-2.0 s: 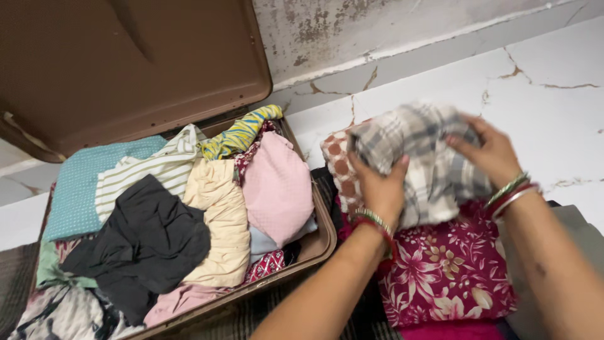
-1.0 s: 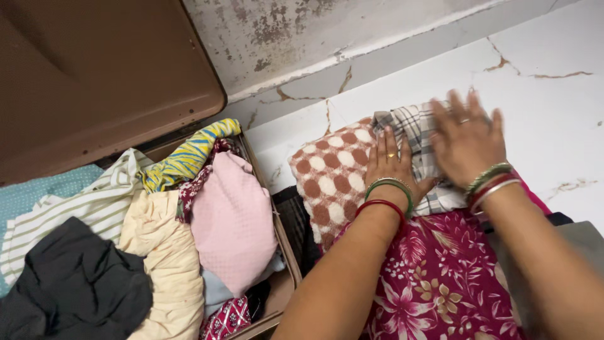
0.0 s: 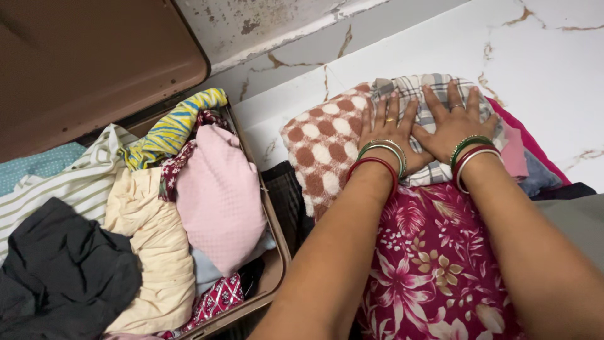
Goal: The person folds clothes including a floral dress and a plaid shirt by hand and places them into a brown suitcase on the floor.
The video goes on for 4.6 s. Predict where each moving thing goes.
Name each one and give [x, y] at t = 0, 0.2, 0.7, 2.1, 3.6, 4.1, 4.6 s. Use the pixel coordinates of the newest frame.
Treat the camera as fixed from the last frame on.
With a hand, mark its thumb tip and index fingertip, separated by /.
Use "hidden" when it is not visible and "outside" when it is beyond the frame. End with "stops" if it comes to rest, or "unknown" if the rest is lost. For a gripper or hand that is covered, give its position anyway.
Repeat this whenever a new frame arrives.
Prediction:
left hand: [437, 155]/[413, 99] [437, 155]/[413, 99] [431, 170]/[416, 97] [407, 170]/[394, 131] [75, 321]/[38, 278] [74, 309]/[40, 283] [77, 307]/[56, 281]
right hand: [410, 130]/[427, 87] [410, 130]/[427, 87] [412, 130]/[429, 92] [408, 128]/[427, 96] [84, 297]/[87, 252] [56, 316]/[54, 266] [66, 321]/[59, 265]

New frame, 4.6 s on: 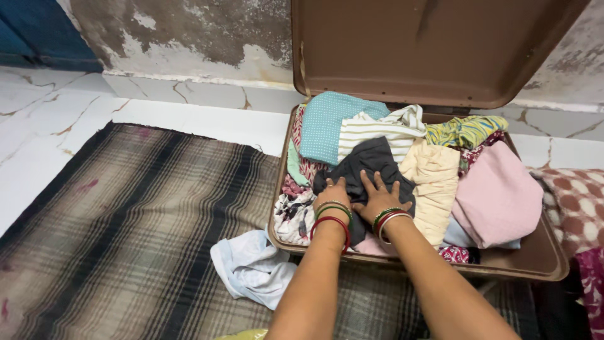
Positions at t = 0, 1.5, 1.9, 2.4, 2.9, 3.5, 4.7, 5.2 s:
black garment: [363, 179] [367, 187] [369, 180] [423, 156] [443, 144] [410, 171] [434, 139] [419, 152]
left hand: [348, 203]/[340, 179] [342, 186]/[341, 176] [383, 173]/[380, 164] [443, 192]/[424, 152] [418, 213]/[399, 171] [403, 201]/[395, 174] [413, 123]/[407, 109] [380, 131]/[368, 113]
right hand: [352, 208]/[363, 171] [356, 210]/[368, 174] [368, 210]/[388, 168] [460, 138]/[435, 137] [495, 121]/[456, 117] [441, 145]/[433, 146] [479, 116]/[482, 95] [529, 97]/[523, 86]

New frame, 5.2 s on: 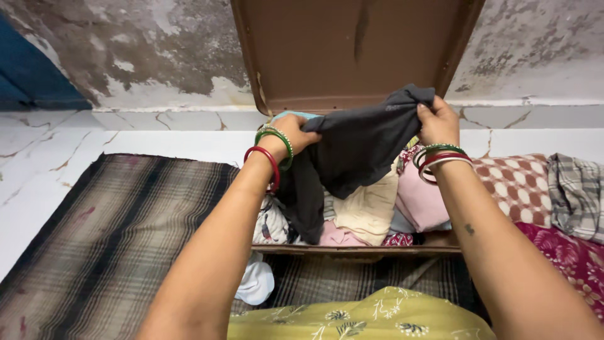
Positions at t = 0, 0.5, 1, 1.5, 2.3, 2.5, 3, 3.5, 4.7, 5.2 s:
black garment: [349, 151] [350, 152] [338, 180] [326, 194] [326, 208] [325, 229] [329, 215] [319, 226] [308, 213] [313, 186]
left hand: [313, 138]/[306, 125] [331, 114]/[325, 105] [339, 125]/[326, 101] [337, 136]/[339, 99] [307, 178]/[301, 172] [320, 203]/[310, 196] [306, 231]/[300, 213] [304, 167]/[296, 159] [313, 148]/[286, 136] [273, 198]/[264, 174]
right hand: [419, 102]/[415, 93] [395, 132]/[435, 102] [347, 157]/[394, 111] [348, 143]/[351, 123] [360, 188]/[346, 169] [332, 230]/[330, 198] [328, 209]/[326, 199] [321, 220]/[346, 159] [311, 141]/[314, 121] [344, 62]/[341, 55]

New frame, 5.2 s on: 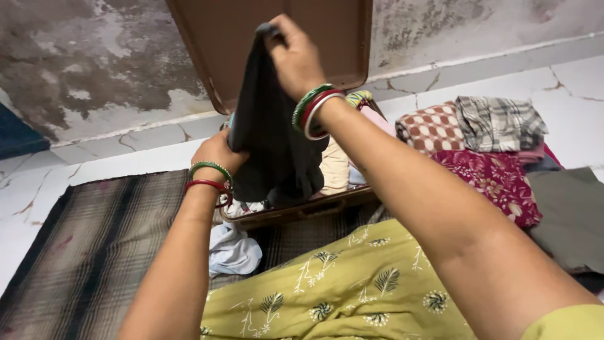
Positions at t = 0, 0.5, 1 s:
black garment: [272, 132] [287, 145] [289, 162]
left hand: [245, 154]/[234, 139] [240, 129]/[231, 115] [266, 127]/[257, 112]
right hand: [269, 35]/[266, 31] [328, 79]/[330, 51] [275, 131]/[270, 119]

